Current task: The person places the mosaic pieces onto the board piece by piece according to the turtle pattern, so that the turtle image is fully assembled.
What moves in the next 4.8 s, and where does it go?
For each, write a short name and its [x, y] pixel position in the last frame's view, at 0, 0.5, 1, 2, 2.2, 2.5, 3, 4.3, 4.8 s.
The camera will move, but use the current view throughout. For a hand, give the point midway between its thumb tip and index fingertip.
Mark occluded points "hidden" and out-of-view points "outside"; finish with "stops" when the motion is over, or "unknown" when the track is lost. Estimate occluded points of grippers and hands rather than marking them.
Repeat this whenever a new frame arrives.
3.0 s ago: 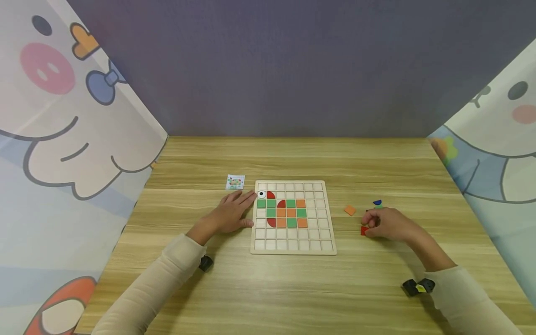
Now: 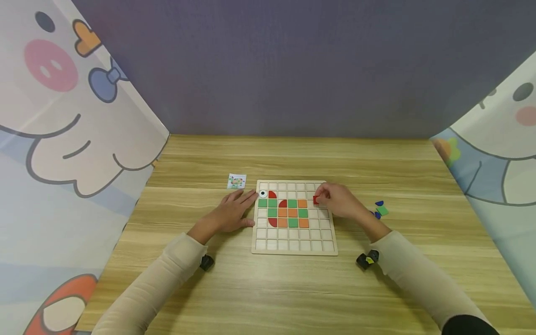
orange square tile: [351, 212] [351, 212] [351, 212] [351, 212] [351, 212] [351, 212] [350, 210] [333, 208] [318, 211]
right hand: [319, 200] [313, 203] [312, 204] [334, 202] [340, 202] [350, 207] [352, 214] [337, 207] [321, 210]

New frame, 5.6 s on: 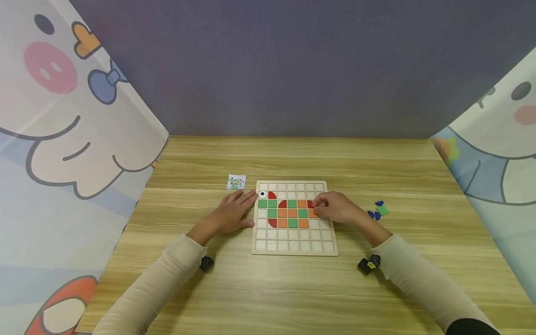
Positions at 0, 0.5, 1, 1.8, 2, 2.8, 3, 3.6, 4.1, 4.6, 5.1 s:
green square tile: [383, 210] [383, 210] [383, 210] [383, 210] [380, 210] [381, 209] [379, 209] [364, 206] [341, 210] [322, 219] [314, 223]
right hand: [315, 211] [325, 208] [343, 206] [381, 205] [387, 207] [387, 213] [387, 210] [369, 203] [345, 208] [324, 217] [317, 222]

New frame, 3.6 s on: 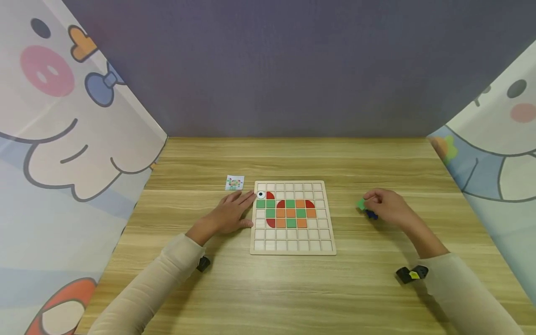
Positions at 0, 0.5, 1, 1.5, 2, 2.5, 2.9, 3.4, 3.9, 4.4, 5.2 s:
green square tile: [362, 205] [339, 209] [320, 218] [312, 222] stops
right hand: [367, 202] [343, 208] [322, 217] [315, 222] [314, 223] [320, 220] [319, 223] [319, 224] [317, 224] [338, 213] [371, 216]

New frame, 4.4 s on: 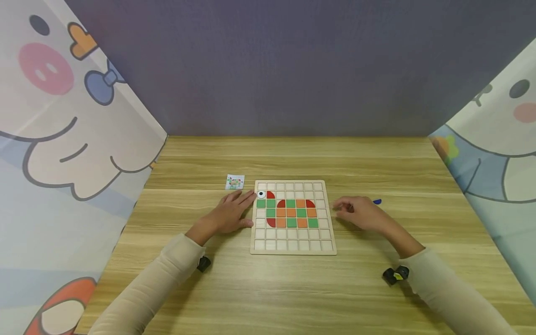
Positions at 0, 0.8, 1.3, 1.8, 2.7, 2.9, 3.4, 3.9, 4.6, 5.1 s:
blue semicircle tile: [369, 212] [370, 211] [367, 212] [358, 210] [325, 212] [317, 214] [300, 217] [283, 226] [279, 234] [280, 236]
right hand: [338, 213] [372, 216] [370, 217] [361, 215] [328, 217] [320, 219] [302, 222] [284, 230] [280, 238] [281, 240]

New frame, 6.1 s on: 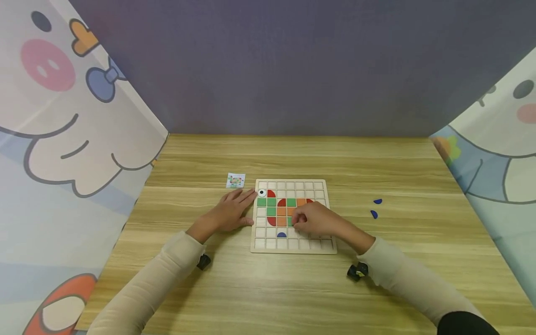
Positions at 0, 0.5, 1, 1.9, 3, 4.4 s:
blue semicircle tile: [374, 214] [374, 214] [374, 213] [373, 212] [343, 213] [314, 235]
right hand: [295, 231] [313, 225] [348, 211] [377, 216] [348, 216] [316, 238]

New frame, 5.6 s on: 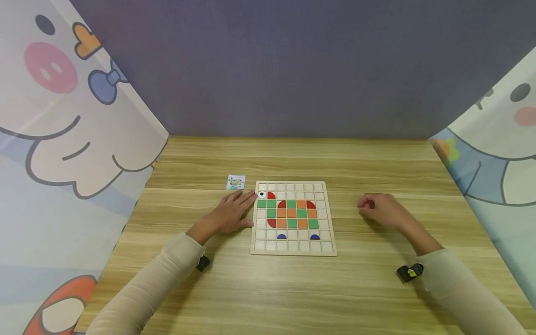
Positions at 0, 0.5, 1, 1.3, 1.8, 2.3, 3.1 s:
blue semicircle tile: hidden [378, 203] [376, 202] [370, 202] [354, 203] [337, 205] [323, 215]
right hand: [364, 212] [377, 207] [380, 207] [377, 204] [357, 204] [339, 207] [327, 214]

